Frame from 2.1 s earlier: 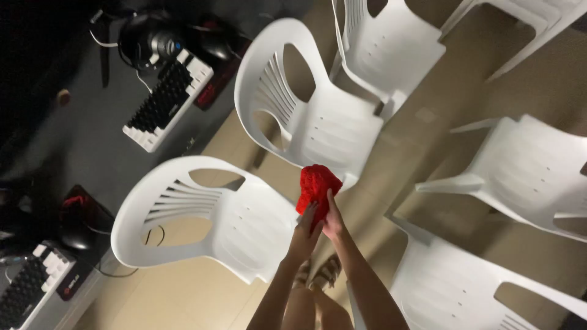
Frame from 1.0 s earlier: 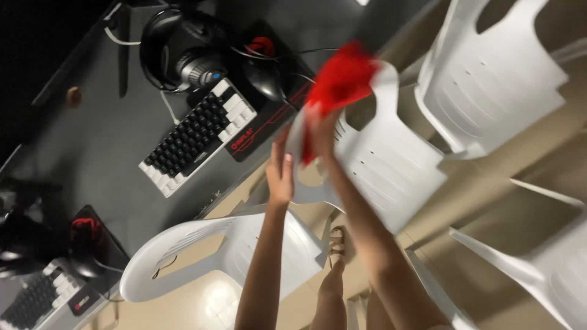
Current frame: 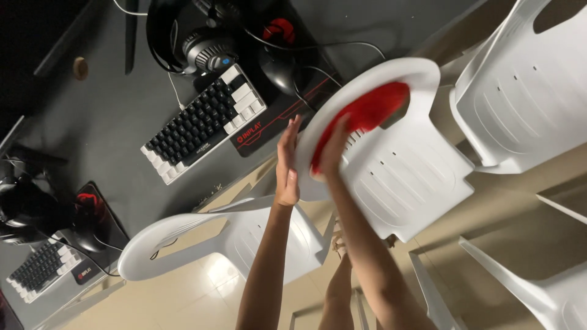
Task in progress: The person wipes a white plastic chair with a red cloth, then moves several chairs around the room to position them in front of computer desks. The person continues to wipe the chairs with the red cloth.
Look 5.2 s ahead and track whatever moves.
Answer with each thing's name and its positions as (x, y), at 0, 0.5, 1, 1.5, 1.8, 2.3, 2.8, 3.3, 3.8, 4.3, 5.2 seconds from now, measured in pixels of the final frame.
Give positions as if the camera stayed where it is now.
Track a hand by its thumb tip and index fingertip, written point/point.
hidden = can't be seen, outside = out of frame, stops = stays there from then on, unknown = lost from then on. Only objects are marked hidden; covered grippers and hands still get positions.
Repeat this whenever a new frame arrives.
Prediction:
red cloth: (362, 115) (324, 178) (335, 184) (329, 160) (356, 115) (387, 98) (372, 133) (448, 111) (420, 114) (415, 97) (425, 142)
left hand: (294, 167)/(291, 124) (293, 198)/(285, 155) (296, 196)/(283, 170) (310, 190)/(284, 170) (338, 150)/(319, 112) (343, 149)/(324, 115) (346, 133)/(322, 106) (414, 109)/(416, 75) (417, 88)/(407, 55) (416, 85)/(409, 54) (370, 172)/(359, 154)
right hand: (344, 121)/(344, 112) (321, 183)/(323, 175) (334, 193)/(335, 188) (320, 192)/(319, 178) (334, 137)/(318, 111) (352, 107)/(360, 99) (359, 133)/(367, 129) (400, 108)/(406, 97) (408, 121)/(408, 107) (394, 100)/(401, 87) (396, 150)/(401, 141)

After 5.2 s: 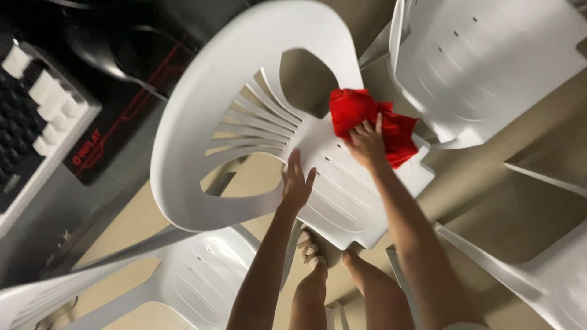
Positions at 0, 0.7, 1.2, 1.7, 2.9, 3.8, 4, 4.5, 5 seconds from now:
red cloth: (371, 124) (392, 172) (342, 228) (413, 155) outside outside outside outside outside
left hand: (314, 169)/(298, 150) (328, 192)/(316, 173) (314, 183)/(300, 169) (335, 203)/(316, 180) outside outside outside outside outside
right hand: (340, 139)/(344, 126) (369, 190)/(371, 187) (312, 242)/(315, 231) (393, 176)/(395, 164) outside outside outside outside outside

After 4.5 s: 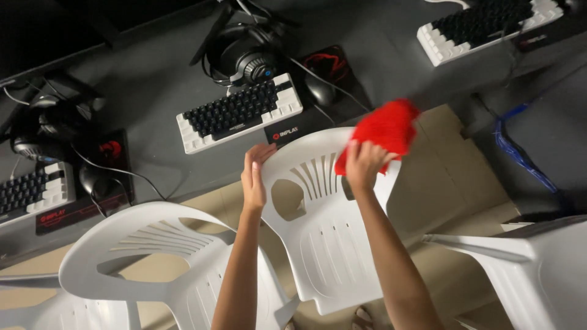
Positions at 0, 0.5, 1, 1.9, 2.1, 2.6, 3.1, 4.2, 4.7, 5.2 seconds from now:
red cloth: (383, 134) (275, 184) (286, 208) (306, 239) (328, 248) (320, 264) (385, 218) (366, 150) (327, 179) (329, 186)
left hand: (255, 159)/(262, 145) (236, 196)/(252, 167) (261, 237)/(275, 226) (312, 262)/(296, 244) (319, 278)/(310, 255) (330, 264)/(317, 243) (358, 264)/(353, 238) (321, 156)/(307, 133) (320, 163)/(310, 138) (326, 208)/(328, 187)
right hand: (346, 145)/(356, 154) (254, 205)/(260, 182) (269, 233)/(269, 227) (288, 261)/(291, 245) (318, 263)/(320, 253) (304, 276)/(309, 259) (381, 232)/(374, 228) (337, 167)/(355, 156) (313, 197)/(305, 195) (308, 174)/(314, 165)

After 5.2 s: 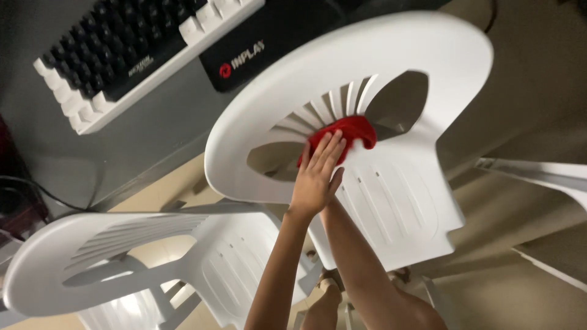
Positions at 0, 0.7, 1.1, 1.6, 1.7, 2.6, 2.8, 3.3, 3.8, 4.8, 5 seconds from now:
red cloth: (341, 137) (399, 111) outside outside outside hidden hidden hidden hidden hidden hidden
white plastic chair: (110, 313) (110, 313) (110, 313) (110, 313) (110, 313) (110, 313) (110, 313) (110, 313) (90, 276) outside outside
left hand: (341, 168)/(340, 138) (329, 183)/(307, 145) outside (312, 219)/(308, 192) (299, 257)/(293, 226) outside outside outside outside outside outside
right hand: (310, 117)/(318, 101) (386, 133)/(380, 113) outside (343, 166)/(326, 152) (313, 208)/(297, 193) outside outside outside outside outside outside

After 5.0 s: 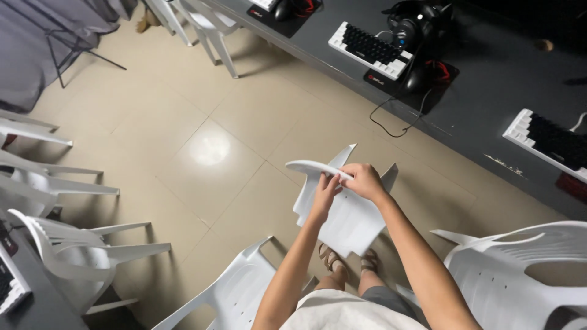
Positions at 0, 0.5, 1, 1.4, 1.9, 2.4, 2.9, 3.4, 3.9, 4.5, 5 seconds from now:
white plastic chair: (338, 200) (294, 173) (293, 176) (283, 170) (280, 176) (278, 157) (262, 104) (266, 79) (254, 72) (255, 68) (266, 85)
left hand: (337, 176)/(334, 168) (320, 197)/(301, 173) (290, 186)/(289, 171) (273, 172)/(271, 164) (266, 185)/(271, 178) (264, 157)/(268, 156) (240, 103)/(243, 104) (233, 63)/(237, 66) (216, 43)/(221, 48) (218, 26)/(224, 29) (233, 46)/(238, 48)
right hand: (342, 182)/(339, 174) (300, 160)/(307, 163) (296, 153)/(305, 147) (281, 132)/(286, 141) (277, 139)/(279, 145) (288, 125)/(286, 128) (274, 83)/(273, 83) (270, 69)/(278, 68) (249, 54)/(252, 55) (253, 51)/(253, 53) (269, 72)/(268, 73)

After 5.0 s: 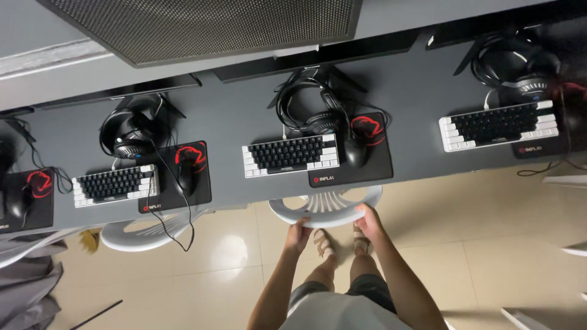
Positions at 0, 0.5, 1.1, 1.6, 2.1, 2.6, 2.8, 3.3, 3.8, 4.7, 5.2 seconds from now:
white plastic chair: (326, 202) (322, 199) (317, 190) (317, 190) hidden hidden hidden hidden hidden hidden hidden
left hand: (306, 218)/(307, 213) (305, 213)/(308, 210) (379, 219)/(381, 214) (555, 240)/(546, 235) outside outside outside outside outside outside outside
right hand: (358, 204)/(356, 204) (356, 201)/(354, 199) (405, 204)/(414, 190) outside outside outside outside outside outside outside outside

